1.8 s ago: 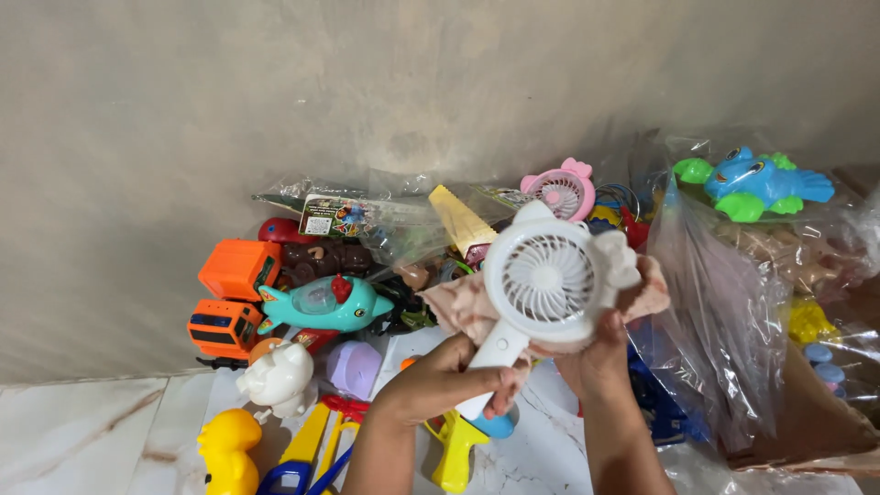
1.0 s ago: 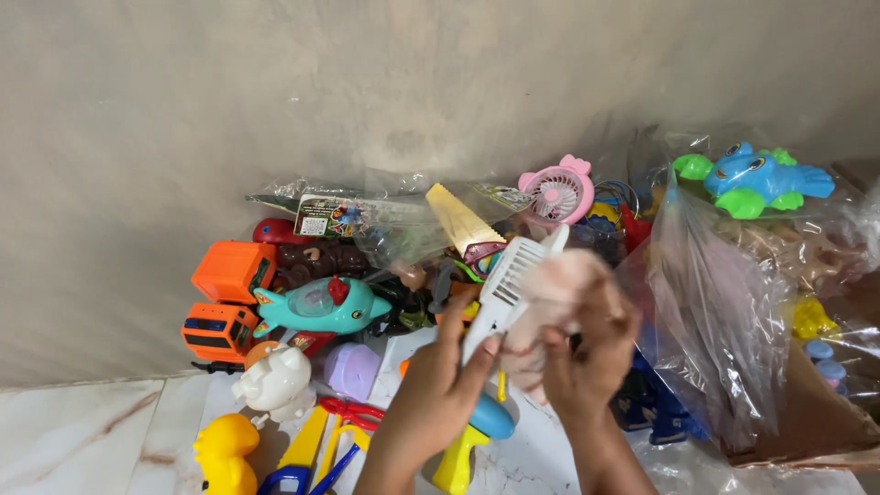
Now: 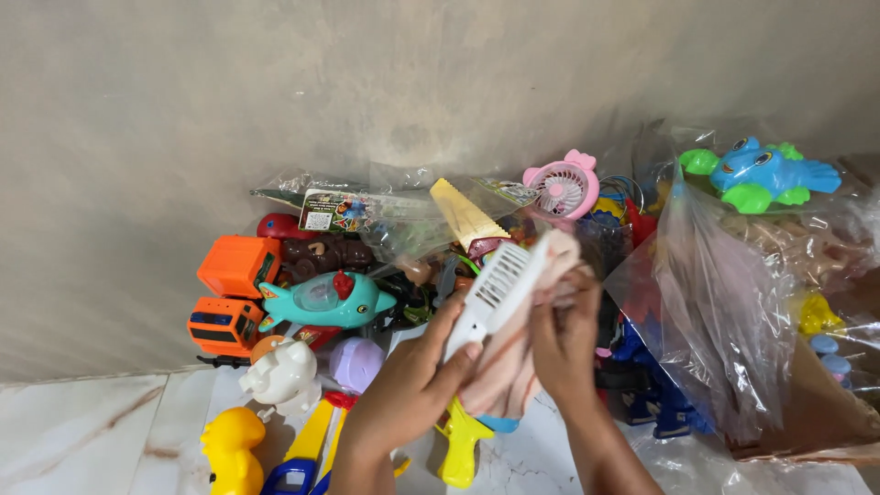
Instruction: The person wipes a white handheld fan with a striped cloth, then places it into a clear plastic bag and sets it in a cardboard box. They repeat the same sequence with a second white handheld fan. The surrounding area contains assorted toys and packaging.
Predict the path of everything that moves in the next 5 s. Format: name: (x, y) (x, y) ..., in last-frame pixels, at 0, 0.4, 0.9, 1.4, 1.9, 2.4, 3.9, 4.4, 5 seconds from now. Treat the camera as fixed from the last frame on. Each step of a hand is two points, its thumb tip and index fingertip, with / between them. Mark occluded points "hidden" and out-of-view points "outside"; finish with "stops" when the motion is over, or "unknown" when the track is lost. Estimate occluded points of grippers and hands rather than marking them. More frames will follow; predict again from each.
white handheld fan: (496, 296) (500, 299) (498, 301) (495, 296) (486, 278) (498, 304) (517, 287) (507, 305) (495, 275)
pink striped cloth: (523, 337) (531, 334) (529, 335) (524, 344) (509, 368) (542, 322) (533, 357) (541, 364) (517, 308)
left hand: (469, 356)/(465, 303) (471, 360)/(474, 304) (472, 358)/(467, 309) (472, 356)/(466, 305) (464, 342)/(454, 286) (467, 360)/(473, 306) (473, 351)/(465, 292) (487, 390)/(492, 360) (465, 355)/(456, 309)
right hand: (538, 300)/(559, 276) (552, 295)/(574, 279) (548, 308)/(568, 286) (540, 323)/(546, 293) (516, 350)/(508, 319) (555, 305)/(569, 279) (593, 289)/(597, 266) (565, 291)/(584, 265) (520, 322)/(504, 304)

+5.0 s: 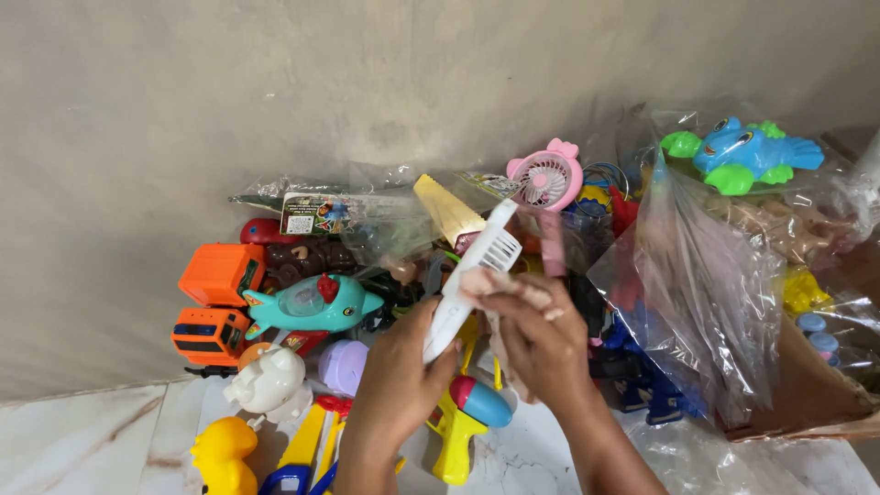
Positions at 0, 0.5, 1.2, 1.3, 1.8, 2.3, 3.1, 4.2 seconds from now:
white handheld fan: (478, 271) (460, 277) (452, 291) (465, 299) (469, 277) (457, 250) (472, 251) (421, 235)
pink striped cloth: (502, 302) (494, 309) (505, 329) (514, 343) (503, 359) (485, 350) (492, 350) (461, 359)
left hand: (452, 352)/(441, 307) (435, 353)/(424, 310) (433, 361)/(419, 320) (437, 369)/(427, 321) (446, 355)/(439, 311) (425, 305)/(438, 295) (442, 322)/(445, 299) (418, 300)/(424, 287)
right hand: (505, 317)/(488, 300) (482, 330)/(464, 304) (492, 328)/(485, 287) (514, 313)/(515, 272) (519, 306)/(505, 268) (491, 347)/(484, 299) (497, 338)/(479, 296) (469, 380)/(447, 355)

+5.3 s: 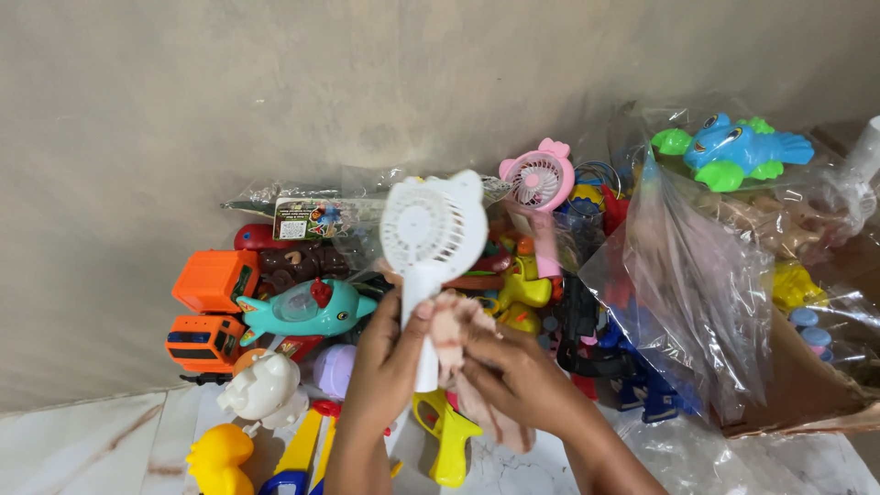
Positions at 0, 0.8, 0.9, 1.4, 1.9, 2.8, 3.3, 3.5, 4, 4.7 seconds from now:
white handheld fan: (429, 243) (410, 233) (427, 240) (382, 253) (428, 255) (428, 258) (431, 271) (447, 278) (456, 301) (449, 302)
pink striped cloth: (463, 357) (449, 364) (456, 360) (452, 360) (474, 360) (470, 364) (496, 330) (487, 351) (491, 351) (487, 358)
left hand: (424, 311)/(433, 292) (405, 305)/(418, 288) (416, 310)/(430, 294) (415, 312)/(405, 282) (417, 310)/(430, 293) (404, 309)/(432, 291) (427, 318)/(432, 299) (436, 331)/(442, 313) (445, 358)/(429, 349) (438, 357)/(431, 341)
right hand: (474, 369)/(452, 342) (460, 388)/(432, 358) (467, 376)/(443, 339) (464, 389)/(438, 346) (478, 361)/(452, 320) (475, 357)/(445, 312) (509, 313)/(525, 285) (496, 320)/(494, 293) (492, 336)/(484, 308) (487, 339)/(481, 314)

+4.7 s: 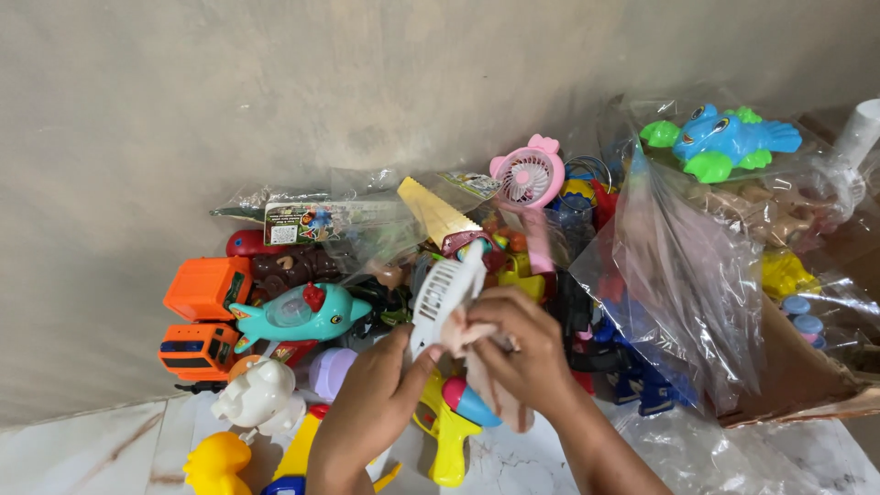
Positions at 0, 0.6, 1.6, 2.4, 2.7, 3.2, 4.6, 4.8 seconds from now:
white handheld fan: (441, 302) (439, 302) (456, 316) (451, 304) (427, 281) (466, 325) (448, 320) (448, 316)
pink striped cloth: (480, 357) (475, 364) (504, 347) (516, 352) (491, 360) (518, 349) (487, 340) (491, 340)
left hand: (432, 358)/(424, 342) (426, 361)/(419, 344) (444, 365)/(426, 348) (433, 380)/(418, 323) (425, 357)/(375, 298) (426, 393)/(421, 321) (418, 380)/(421, 309) (418, 380)/(422, 301)
right hand: (480, 338)/(472, 314) (471, 349)/(465, 327) (522, 309)/(521, 285) (522, 300)/(528, 281) (490, 323)/(488, 301) (526, 298)/(520, 273) (494, 312)/(480, 281) (504, 306)/(494, 271)

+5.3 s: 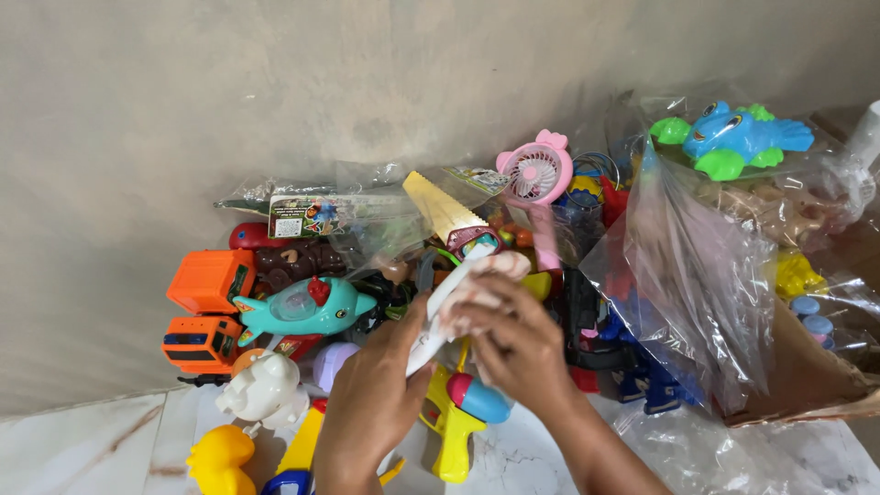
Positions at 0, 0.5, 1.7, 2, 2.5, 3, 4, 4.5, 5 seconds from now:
white handheld fan: (440, 305) (444, 297) (451, 303) (456, 331) (451, 272) (471, 312) (446, 288) (448, 287) (464, 308)
pink striped cloth: (484, 292) (497, 295) (519, 343) (534, 309) (473, 369) (510, 346) (481, 362) (478, 363) (500, 346)
left hand: (423, 372)/(420, 298) (425, 374)/(425, 293) (422, 379)/(406, 296) (417, 400)/(400, 338) (427, 330)/(425, 310) (452, 353)/(447, 356) (427, 339)/(434, 330) (433, 335)/(431, 336) (448, 347)/(442, 349)
right hand: (474, 324)/(458, 309) (463, 354)/(442, 334) (524, 289)/(519, 275) (537, 278)/(536, 255) (482, 322)/(465, 293) (523, 294)/(534, 271) (493, 324)/(487, 306) (483, 337)/(479, 319) (513, 317)/(516, 301)

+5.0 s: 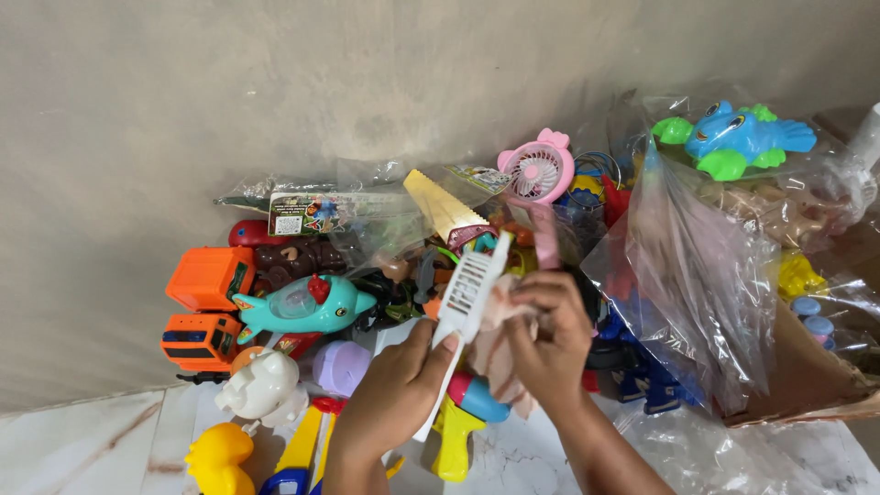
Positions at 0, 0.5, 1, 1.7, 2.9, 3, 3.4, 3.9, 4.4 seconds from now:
white handheld fan: (465, 305) (425, 258) (321, 239) (405, 246) (539, 204) (551, 204) (562, 202) (604, 177) (448, 275)
pink striped cloth: (500, 344) (491, 334) (464, 345) (476, 323) (572, 367) stops
clear plastic bag: (406, 209) (406, 209) (406, 209) (406, 209) (406, 209) (406, 209) (437, 220) (425, 200) (426, 214)
left hand: (448, 345)/(443, 347) (410, 310)/(431, 314) (339, 307)/(351, 277) (418, 310)/(428, 289) (523, 281)/(530, 263) (532, 270)/(537, 254) (532, 226)/(533, 222) (332, 135)/(340, 155) (285, 168)/(297, 180)
right hand: (513, 315)/(516, 299) (521, 314)/(535, 291) (422, 405)/(406, 374) (447, 373)/(450, 366) (563, 304)/(576, 253) (574, 303)/(592, 260) (588, 305)/(601, 267) (588, 274)/(604, 244) (508, 351)/(500, 274)

